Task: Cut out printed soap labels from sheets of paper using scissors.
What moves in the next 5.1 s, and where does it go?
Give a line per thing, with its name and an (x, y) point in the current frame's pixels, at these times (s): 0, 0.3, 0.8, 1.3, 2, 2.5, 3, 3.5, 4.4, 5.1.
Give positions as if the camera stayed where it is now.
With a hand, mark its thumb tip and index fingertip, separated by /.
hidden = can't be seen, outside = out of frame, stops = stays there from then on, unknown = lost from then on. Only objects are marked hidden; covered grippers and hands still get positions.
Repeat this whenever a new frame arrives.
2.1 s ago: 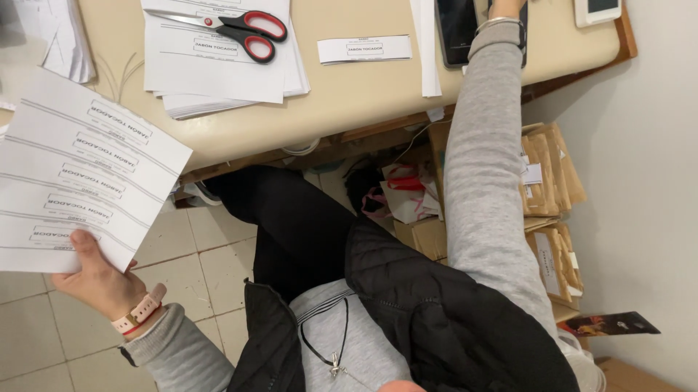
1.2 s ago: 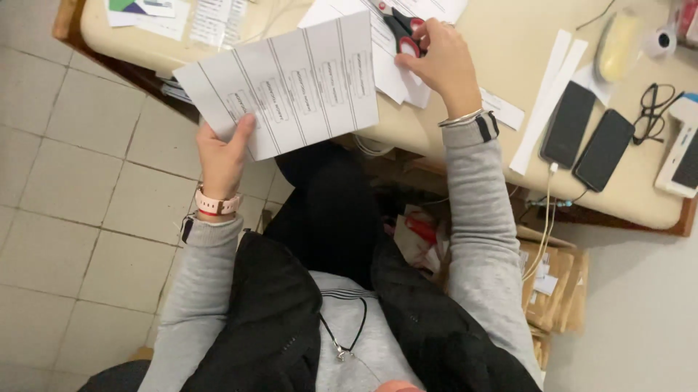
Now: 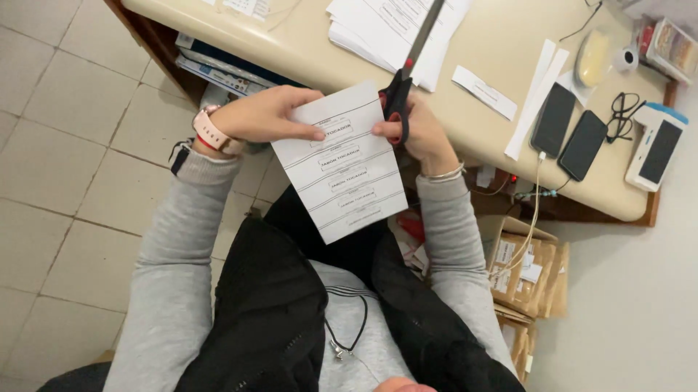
red and black scissors: (406, 74) (450, 140) (462, 162) (394, 148) (370, 164) (374, 165) (372, 165) (373, 162) (373, 162) (390, 164)
printed soap label sheet: (340, 161) (376, 121) (351, 150) (266, 75) (280, 89) (284, 93) (281, 95) (280, 93) (282, 93) (308, 112)
left hand: (320, 137)/(333, 112) (274, 159)/(324, 103) (309, 162)/(312, 146) (240, 101)/(236, 96) (244, 114)/(240, 106) (245, 116)/(242, 108) (244, 119)/(241, 110) (243, 118)/(241, 108) (246, 117)/(244, 109) (275, 136)/(275, 127)
right hand: (379, 125)/(378, 108) (411, 136)/(407, 115) (415, 156)/(430, 156) (373, 174)/(386, 156) (354, 206)/(355, 184) (358, 209)/(355, 182) (360, 208)/(356, 186) (359, 197)/(360, 191) (359, 194)/(361, 196) (372, 195)/(371, 190)

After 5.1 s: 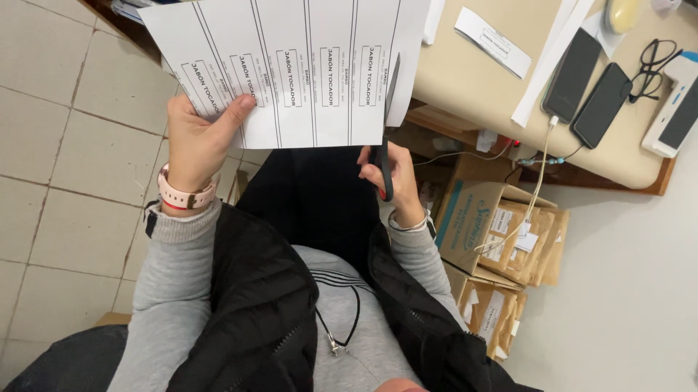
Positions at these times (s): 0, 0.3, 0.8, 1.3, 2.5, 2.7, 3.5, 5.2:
red and black scissors: (385, 133) (386, 131) (383, 127) (383, 128) (394, 118) (393, 119) (398, 59) outside
printed soap label sheet: (290, 70) (294, 70) (291, 69) (292, 74) (307, 95) (307, 94) (305, 5) outside
left hand: (250, 99)/(250, 87) (253, 97)/(254, 85) (251, 96)/(250, 82) (252, 99)/(251, 85) (269, 114)/(271, 100) (269, 114)/(270, 100) (270, 34)/(269, 18) (163, 57)/(148, 39)
right hand: (364, 169)/(363, 162) (360, 163)/(363, 163) (360, 156)/(364, 159) (358, 156)/(361, 162) (367, 156)/(366, 148) (367, 155)/(367, 150) (379, 82)/(376, 88) outside

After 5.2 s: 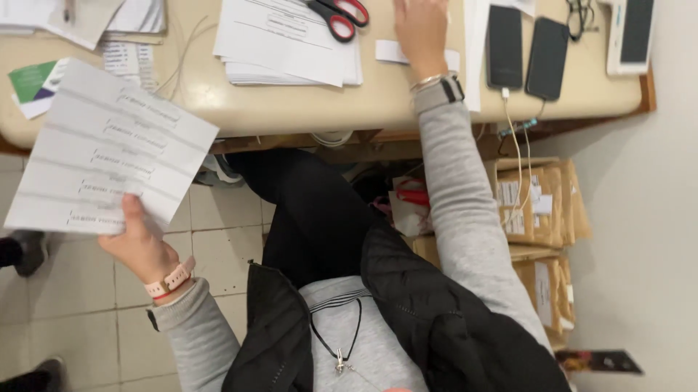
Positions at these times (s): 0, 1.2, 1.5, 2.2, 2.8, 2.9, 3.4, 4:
red and black scissors: (327, 11) (338, 155) (338, 183) (334, 196) stops
printed soap label sheet: (111, 150) (171, 136) (211, 143) (220, 154) (230, 154) stops
left hand: (128, 193)/(114, 182) (160, 175)/(153, 164) (193, 181)/(184, 170) (197, 190)/(197, 186) (205, 192)/(206, 188) stops
right hand: (385, 1)/outside (324, 193)/(327, 181) (332, 226)/(334, 199) (330, 236)/(330, 210) stops

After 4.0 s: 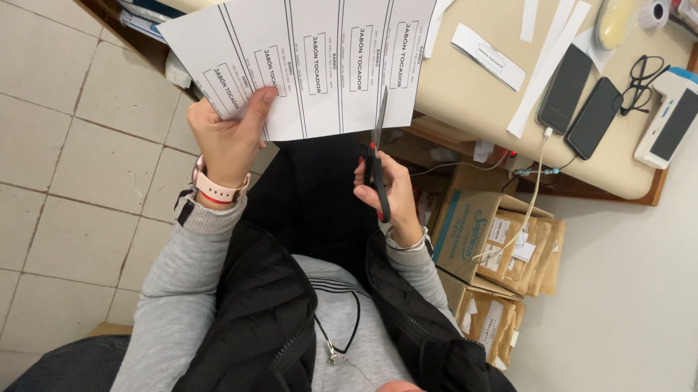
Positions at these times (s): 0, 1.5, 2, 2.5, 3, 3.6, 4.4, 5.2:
red and black scissors: (374, 150) (371, 141) (372, 141) (386, 142) (386, 139) (388, 139) (395, 139) (402, 135)
printed soap label sheet: (312, 61) (310, 61) (311, 62) (333, 83) (334, 83) (335, 93) (336, 108) (329, 120)
left hand: (271, 89)/(269, 87) (270, 90)/(267, 89) (275, 92)/(272, 90) (294, 106)/(292, 102) (296, 106)/(293, 102) (300, 114)/(297, 108) (308, 127)/(306, 121) (311, 135)/(309, 127)
right hand: (355, 189)/(360, 169) (351, 173)/(360, 173) (351, 175)/(359, 171) (359, 170)/(365, 167) (360, 165)/(366, 166) (360, 169)/(366, 164) (369, 161)/(373, 150) (370, 160)/(376, 143)

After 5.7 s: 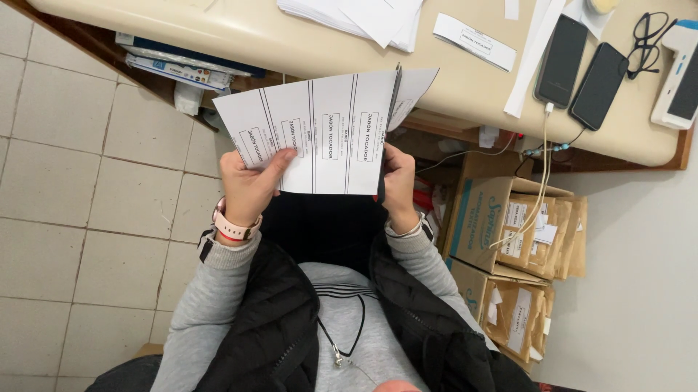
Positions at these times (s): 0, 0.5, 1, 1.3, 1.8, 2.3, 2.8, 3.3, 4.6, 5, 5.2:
red and black scissors: (386, 135) (383, 108) (378, 105) (376, 105) (415, 123) (426, 101) (339, 44) (251, 121) (254, 122) (256, 117) (257, 116)
printed soap label sheet: (311, 133) (326, 98) (309, 106) (308, 104) (344, 66) (385, 24) stops
single printed soap label strip: hidden (404, 71) (398, 81) (396, 80) (358, 75) (319, 69) (278, 64) (161, 60) (166, 69) stops
left hand: (290, 152)/(289, 145) (351, 77)/(384, 48) (372, 65)/(404, 56) (368, 65)/(398, 52) unknown
right hand: (357, 165)/(363, 143) (365, 132)/(370, 128) (366, 133)/(368, 132) (362, 134)/(369, 135) (379, 137)/(388, 141) (385, 115)/(390, 119) (295, 91)/(309, 85) (245, 171)/(255, 147) (249, 170)/(259, 154) (249, 164)/(261, 154) (251, 162)/(264, 153)

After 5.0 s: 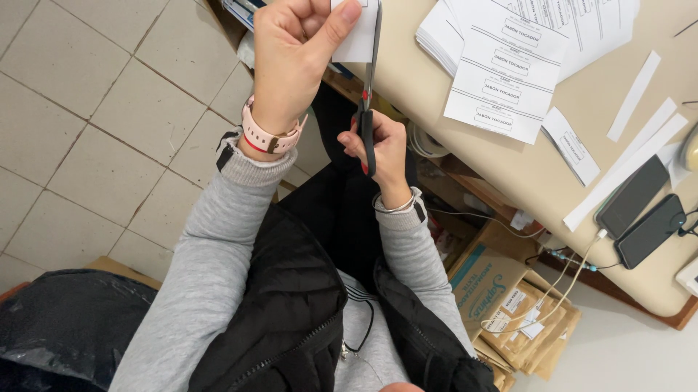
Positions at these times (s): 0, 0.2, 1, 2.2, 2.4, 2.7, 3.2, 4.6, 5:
red and black scissors: (366, 98) (367, 97) (376, 100) (380, 100) (382, 98) (383, 96) (386, 93) (394, 47) (428, 28)
single printed soap label strip: (356, 24) (358, 25) (379, 32) (377, 49) (379, 48) (380, 48) (383, 57) (390, 19) hidden
left hand: (350, 10)/(355, 16) (355, 11)/(357, 18) (373, 46)/(363, 61) (383, 25)/(373, 37) (385, 25)/(377, 35) (387, 30)/(377, 41) (389, 39)/(379, 51) outside unknown
right hand: (340, 134)/(351, 130) (341, 133)/(353, 131) (347, 130)/(358, 127) (348, 126)/(352, 120) (348, 125)/(352, 121) (349, 124)/(354, 120) (353, 123)/(357, 117) (366, 69)/(361, 77) (407, 56)/(397, 64)

